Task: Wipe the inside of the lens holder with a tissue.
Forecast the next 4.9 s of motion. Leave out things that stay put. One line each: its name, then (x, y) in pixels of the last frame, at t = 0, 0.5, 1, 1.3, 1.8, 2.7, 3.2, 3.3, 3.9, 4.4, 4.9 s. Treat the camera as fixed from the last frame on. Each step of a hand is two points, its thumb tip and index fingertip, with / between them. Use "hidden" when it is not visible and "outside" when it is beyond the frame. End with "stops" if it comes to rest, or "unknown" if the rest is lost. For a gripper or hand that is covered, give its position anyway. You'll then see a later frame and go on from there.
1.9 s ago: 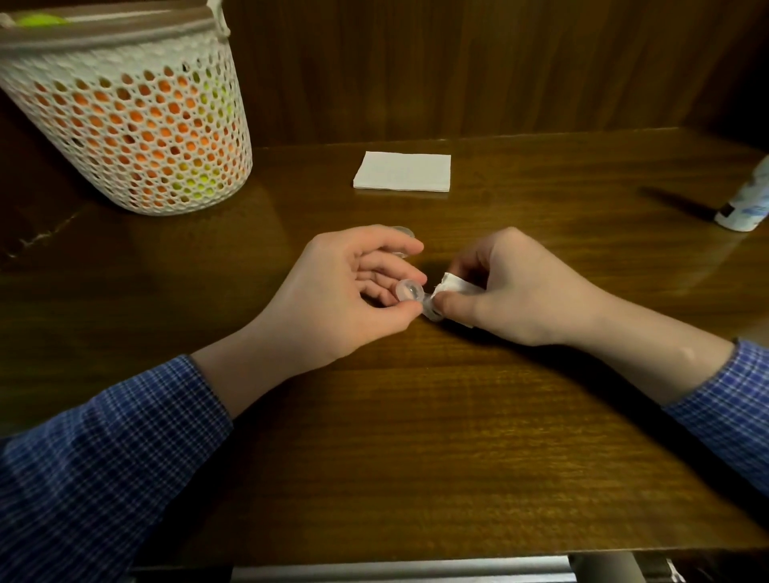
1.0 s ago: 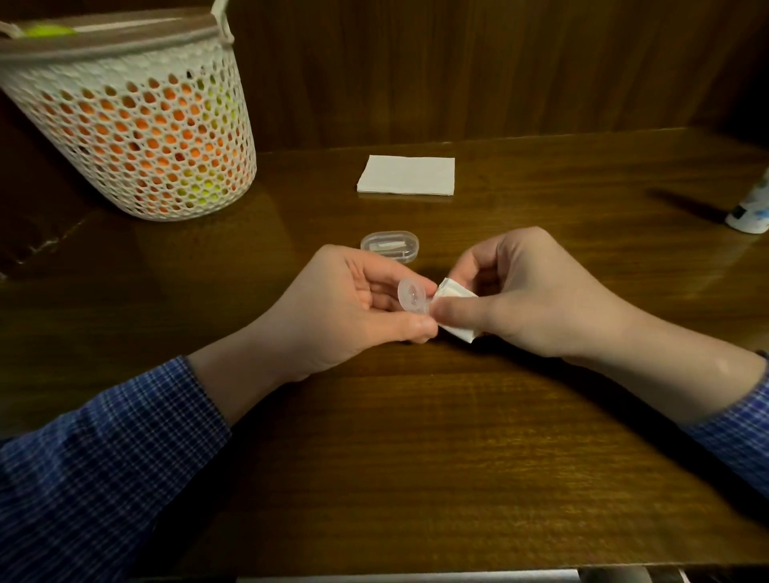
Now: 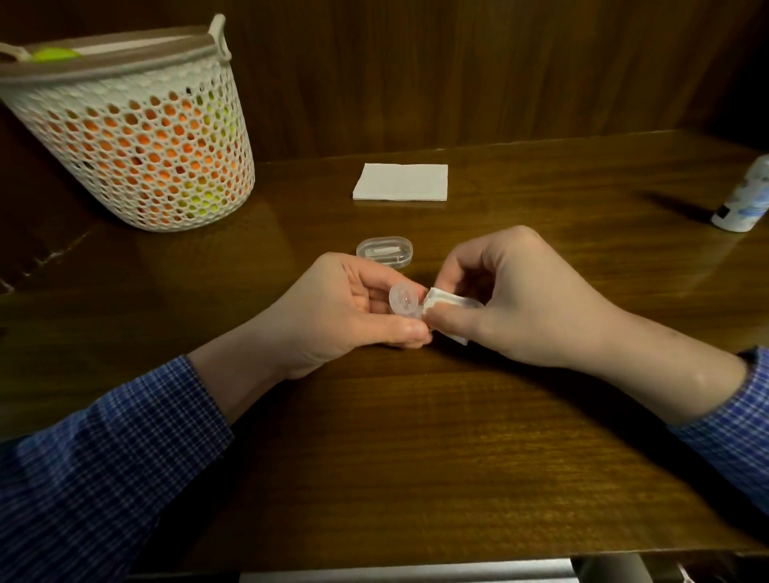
clear double-well lens holder: (415, 305) (416, 280) (423, 311) (420, 288) (418, 279) (424, 295) (408, 259) (411, 260) (420, 268) (405, 261) (413, 268)
small folded white tissue: (451, 310) (449, 284) (457, 284) (447, 270) (453, 263) (453, 268) (441, 279) (441, 281) (453, 269) (439, 276) (444, 277)
left hand: (422, 334)/(439, 305) (421, 308)/(430, 257) (416, 298)/(440, 291) (408, 284)/(426, 262) (411, 272)/(424, 240) (412, 293)/(432, 278) (398, 259)/(412, 243) (401, 260)/(412, 238) (414, 242)/(440, 258) (398, 232)/(430, 257) (414, 267)/(437, 280)
right hand: (419, 312)/(432, 310) (420, 281)/(435, 286) (430, 291)/(436, 285) (412, 271)/(428, 283) (422, 261)/(424, 274) (422, 271)/(440, 268) (421, 281)/(423, 280) (416, 285)/(421, 282) (420, 279)/(433, 281) (428, 282)/(424, 278) (424, 288)/(433, 276)

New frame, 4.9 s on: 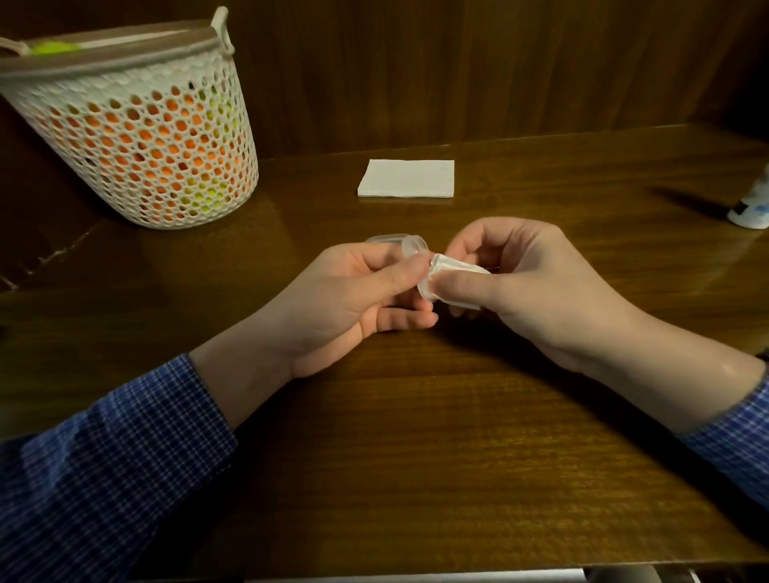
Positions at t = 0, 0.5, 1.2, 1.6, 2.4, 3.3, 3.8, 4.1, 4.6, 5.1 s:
clear double-well lens holder: (421, 267) (409, 264) (425, 285) (418, 269) (418, 275) (419, 282) (435, 294) (420, 271) (412, 287) (404, 308)
small folded white tissue: (453, 276) (435, 273) (464, 281) (457, 273) (454, 285) (445, 301) (449, 291) (451, 285) (470, 238) (485, 218)
left hand: (422, 266)/(446, 279) (415, 268)/(434, 267) (428, 305)/(438, 279) (418, 280)/(435, 270) (426, 281)/(443, 284) (423, 300)/(435, 290) (440, 312)/(441, 284) (425, 285)/(441, 276) (422, 301)/(431, 274) (425, 313)/(434, 287)
right hand: (432, 288)/(441, 275) (445, 275)/(429, 260) (435, 287)/(437, 284) (444, 280)/(438, 267) (439, 293)/(434, 277) (436, 305)/(431, 302) (438, 310)/(420, 309) (439, 293)/(440, 285) (475, 241)/(473, 237) (490, 219)/(484, 214)

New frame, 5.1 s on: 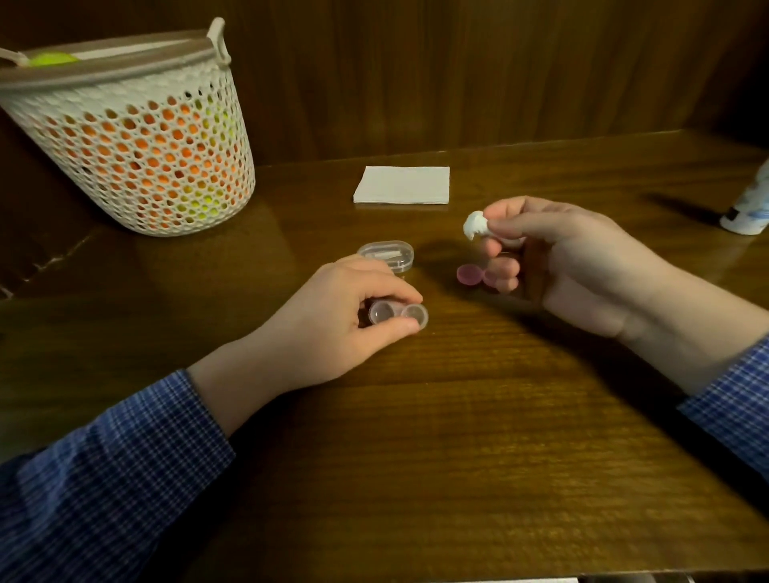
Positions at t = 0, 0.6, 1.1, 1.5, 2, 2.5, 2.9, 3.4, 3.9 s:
small folded white tissue: (478, 225) (508, 215) (477, 228) (503, 225) (531, 215) (541, 255) (543, 244) (540, 247) (535, 235)
pink lens cap: (490, 278) (490, 278) (490, 278) (490, 278) (490, 278) (496, 276) (494, 256) (475, 256) (455, 238)
left hand: (419, 320)/(428, 294) (404, 298)/(411, 263) (471, 233)/(477, 222) (493, 217)/(497, 216) (488, 259)/(492, 246) (473, 261)/(478, 252) (454, 245)/(471, 240) (473, 237)/(496, 266) (451, 228)/(477, 241)
right hand: (483, 226)/(477, 222) (498, 236)/(501, 229) (488, 231)/(480, 246) (509, 230)/(503, 205) (518, 196)/(520, 221) (481, 254)/(503, 263) (481, 265)/(488, 257) (473, 270)/(468, 236) (502, 182)/(502, 223)

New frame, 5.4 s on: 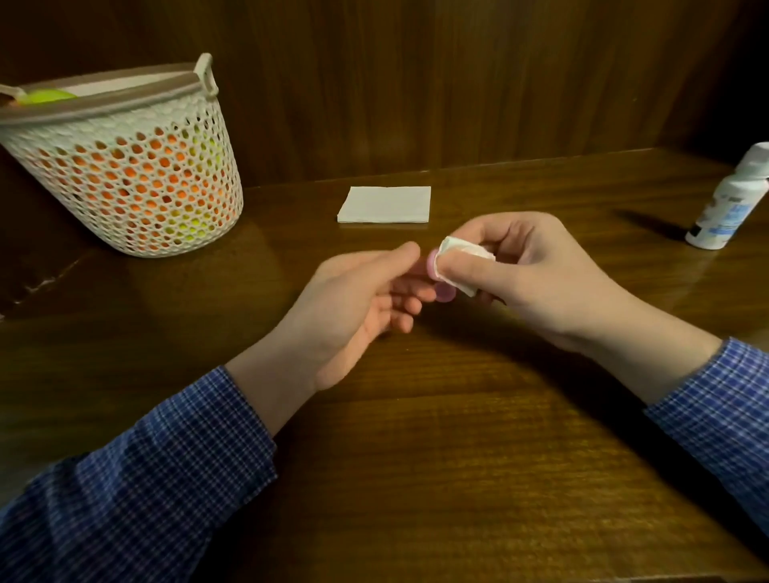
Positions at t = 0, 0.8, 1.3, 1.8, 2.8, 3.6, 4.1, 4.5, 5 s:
small folded white tissue: (464, 261) (463, 280) (460, 265) (459, 274) (537, 203) (537, 203) (524, 211) (476, 264) (467, 267)
pink lens cap: (435, 264) (444, 267) (428, 278) (437, 262) (512, 276) (516, 295) stops
pink lens cap: (445, 292) (445, 292) (445, 292) (445, 292) (445, 292) (445, 292) (445, 292) (435, 267) (436, 272)
left hand: (420, 256)/(437, 272) (440, 282)/(442, 242) (428, 261)/(451, 286) (432, 276)/(443, 253) (520, 277)/(520, 232) (455, 292)/(440, 231) (460, 287)/(458, 228) (444, 279)/(438, 208) (446, 285)/(426, 221)
right hand: (438, 260)/(436, 267) (439, 272)/(413, 278) (438, 279)/(433, 275) (434, 267)/(418, 274) (518, 202)/(517, 203) (520, 201)/(519, 202) (508, 210)/(509, 210) (452, 264)/(456, 272) (440, 269)/(442, 283)

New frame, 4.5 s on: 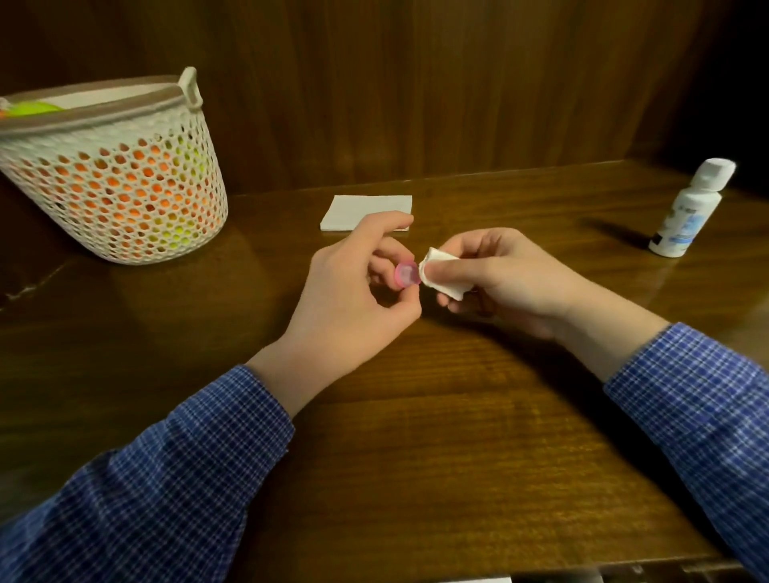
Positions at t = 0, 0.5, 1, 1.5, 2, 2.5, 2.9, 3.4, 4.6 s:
small folded white tissue: (446, 272) (437, 274) (441, 265) (439, 265) (440, 293) (445, 252) (439, 264) (433, 273) (501, 212)
pink lens cap: (407, 274) (408, 280) (411, 272) (409, 275) (418, 286) (412, 265) (404, 282) (415, 272) (444, 297)
left hand: (416, 286)/(410, 219) (417, 292)/(398, 232) (409, 290)/(418, 255) (401, 288)/(422, 280) (418, 295)/(421, 259) (402, 263)/(424, 273) (401, 274)/(425, 283) (408, 286)/(413, 249) (456, 293)/(449, 242)
right hand: (424, 272)/(427, 279) (412, 277)/(414, 290) (410, 267)/(420, 281) (412, 269)/(415, 267) (407, 289)/(393, 300) (414, 256)/(430, 268) (409, 268)/(418, 270) (408, 277)/(404, 285) (486, 209)/(487, 213)

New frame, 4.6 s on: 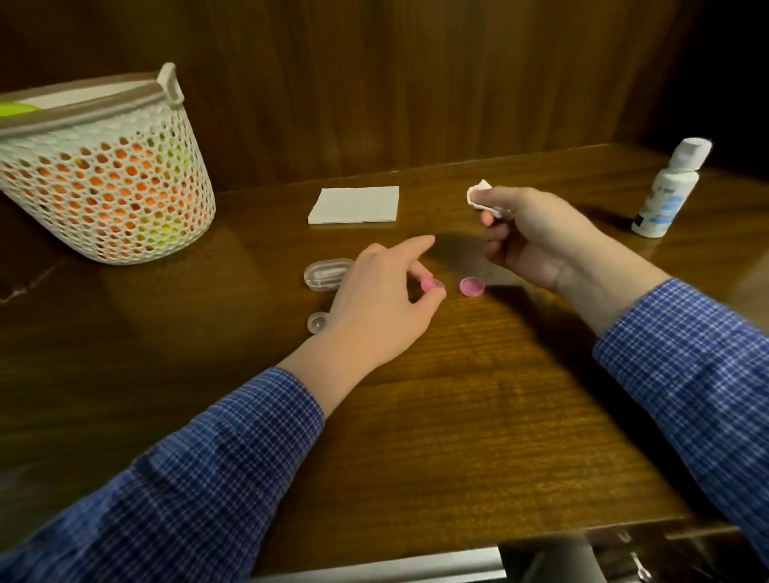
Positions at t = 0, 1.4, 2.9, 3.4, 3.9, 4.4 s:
clear double-well lens holder: (326, 321) (316, 324) (331, 347) (329, 343) (325, 350) (336, 357)
small folded white tissue: (483, 198) (355, 301) (355, 327) (355, 327) (356, 340) (360, 348)
left hand: (441, 280)/(434, 230) (329, 328)/(327, 286) (325, 340)/(342, 285) (335, 353)/(343, 324) (318, 362)/(343, 322) (322, 358)/(342, 290)
right hand: (468, 196)/(469, 200) (330, 305)/(342, 297) (336, 347)/(337, 318) (333, 341)/(341, 333) (342, 356)/(337, 346) (346, 365)/(335, 355)

